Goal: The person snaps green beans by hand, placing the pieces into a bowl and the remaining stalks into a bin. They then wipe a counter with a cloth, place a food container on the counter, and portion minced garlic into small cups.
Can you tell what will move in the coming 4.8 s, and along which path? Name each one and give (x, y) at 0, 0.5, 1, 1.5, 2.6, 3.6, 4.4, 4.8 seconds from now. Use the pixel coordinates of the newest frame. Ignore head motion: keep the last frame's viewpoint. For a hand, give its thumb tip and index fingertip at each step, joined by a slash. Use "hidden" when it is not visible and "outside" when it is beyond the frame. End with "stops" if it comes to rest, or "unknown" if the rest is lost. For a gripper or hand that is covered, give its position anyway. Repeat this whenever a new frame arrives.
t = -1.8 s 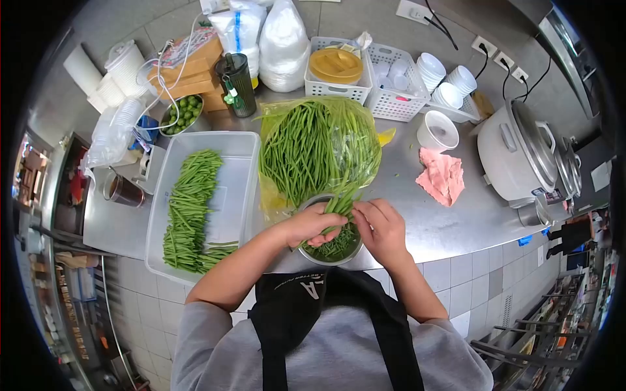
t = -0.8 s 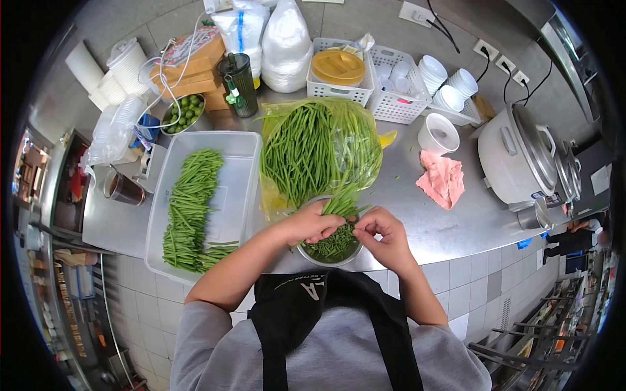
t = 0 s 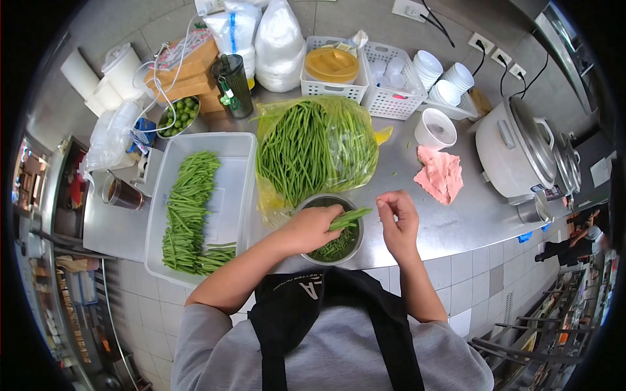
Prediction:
bunch of green beans: (342, 220) (330, 201) (331, 203) (336, 207) (332, 205) (298, 186) stops
left hand: (340, 229)/(339, 216) (311, 203)/(311, 194) (314, 204)/(316, 198) (317, 207)/(318, 201) (319, 205)/(320, 193) (307, 175)/(310, 172) (319, 184)/(325, 177) (313, 179)/(318, 172)
right hand: (378, 205)/(381, 202) (367, 210)/(367, 202) (352, 206)/(351, 200) (353, 206)/(353, 200) (363, 200)/(364, 200) (330, 210)/(328, 201) (340, 202)/(338, 201) (337, 214)/(336, 209)

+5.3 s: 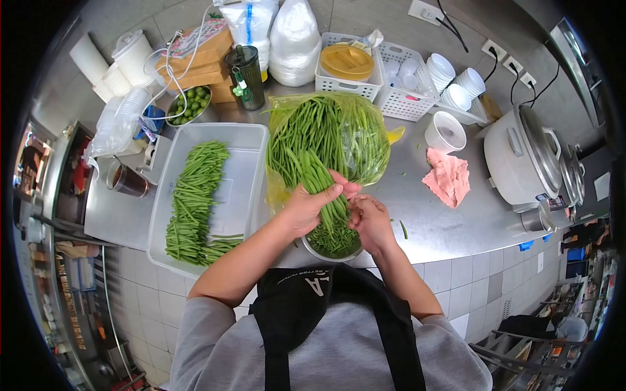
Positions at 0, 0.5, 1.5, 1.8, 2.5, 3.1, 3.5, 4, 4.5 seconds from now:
bunch of green beans: (321, 186) (316, 183) (316, 183) (310, 179) (315, 183) (312, 181) (327, 200) (318, 186) (323, 192)
left hand: (339, 187)/(341, 181) (334, 179)/(338, 174) (334, 182)/(337, 176) (322, 172)/(325, 164) (329, 183)/(332, 176) (327, 176)/(331, 171) (353, 212)/(355, 208) (344, 191)/(346, 187) (350, 199)/(351, 197)
right hand: (355, 201)/(351, 200) (347, 209)/(347, 206) (344, 207)/(340, 209) (341, 217)/(340, 212) (336, 212)/(335, 216) (336, 216)/(332, 221) (340, 216)/(336, 209) (338, 223)/(339, 217) (346, 213)/(346, 213)

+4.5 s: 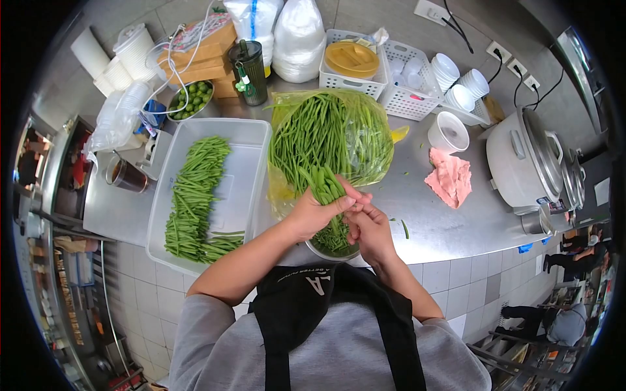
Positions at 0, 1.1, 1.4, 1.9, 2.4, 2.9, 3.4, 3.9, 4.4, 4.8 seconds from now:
bunch of green beans: (327, 191) (323, 184) (313, 178) (313, 178) (305, 175) (306, 174) (301, 192) (308, 175) (305, 176) (313, 177)
left hand: (354, 199)/(355, 196) (347, 188)/(349, 185) (333, 173)/(336, 169) (331, 171)/(334, 166) (320, 163)/(320, 165) (327, 170)/(328, 172) (332, 171)/(333, 173) (321, 162)/(324, 165) (318, 163)/(321, 173) (322, 167)/(332, 178)
right hand: (349, 212)/(349, 212) (343, 222)/(340, 222) (341, 224)/(340, 220) (346, 217)/(348, 216) (333, 219)/(329, 211) (330, 210)/(333, 202) (343, 202)/(342, 200) (340, 221)/(338, 217) (334, 213)/(332, 205) (326, 217)/(327, 210)

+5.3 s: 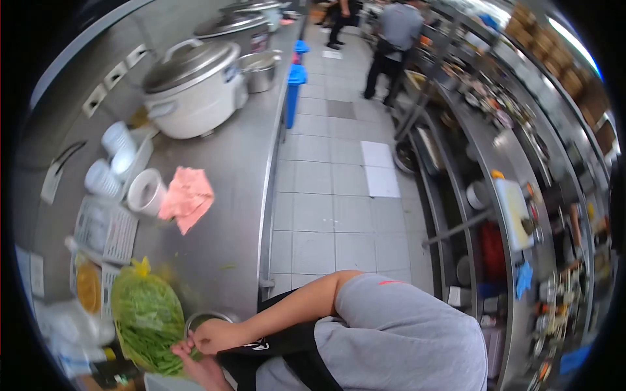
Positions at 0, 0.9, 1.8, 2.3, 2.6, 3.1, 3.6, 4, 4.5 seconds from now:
bunch of green beans: (176, 356) (169, 360) (187, 388) (180, 375) stops
left hand: (170, 351)/(180, 349) (156, 357)/(162, 344) (175, 390)/(176, 382) (167, 377)/(170, 368) (166, 378)/(170, 369) (166, 383)/(168, 376) stops
right hand: (205, 350)/(208, 348) (200, 345)/(198, 342) (196, 357)/(197, 360) (196, 369)/(189, 371) (195, 368)/(186, 369) (194, 347)/(192, 345) (188, 367)/(183, 365) (197, 351)/(193, 349) (188, 365)/(180, 364)

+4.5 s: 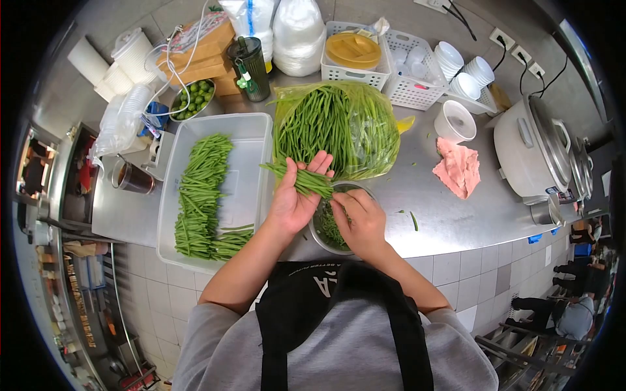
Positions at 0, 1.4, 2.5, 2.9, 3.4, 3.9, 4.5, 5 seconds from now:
bunch of green beans: (301, 178) (245, 172) (229, 230) stops
bunch of green beans: hidden hidden hidden hidden (294, 146) (294, 186) (345, 206) (360, 204)
left hand: (286, 158)/(303, 166) (243, 147)/(255, 155) (224, 210)/(229, 197) (312, 167)/(298, 167) (312, 166)/(295, 153) (302, 192)/(303, 190) (349, 229)/(354, 220) (359, 232)/(362, 228)
right hand: (335, 204)/(337, 195) (349, 203)/(348, 198) (358, 206)/(356, 202) (365, 209)/(365, 203) (364, 217)/(366, 212) (362, 211)/(361, 206) (352, 197)/(344, 180) (393, 149)/(381, 165)

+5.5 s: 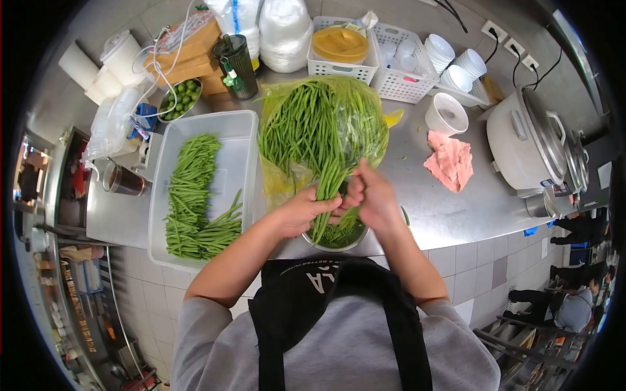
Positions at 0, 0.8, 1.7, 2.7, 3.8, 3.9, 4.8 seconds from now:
bunch of green beans: (329, 194) (279, 164) (269, 137) (329, 206) (333, 202) stops
left hand: (339, 198)/(344, 195) (289, 151)/(287, 144) (285, 129)/(280, 125) (350, 214)/(350, 204) (348, 212)/(351, 204) (348, 213)/(352, 204) (348, 218)/(341, 209)
right hand: (365, 159)/(358, 172) (341, 177)/(346, 162) (345, 179)/(339, 177) (350, 168)/(341, 151) (361, 196)/(360, 189) (363, 194)/(360, 189) (366, 198)/(367, 192)

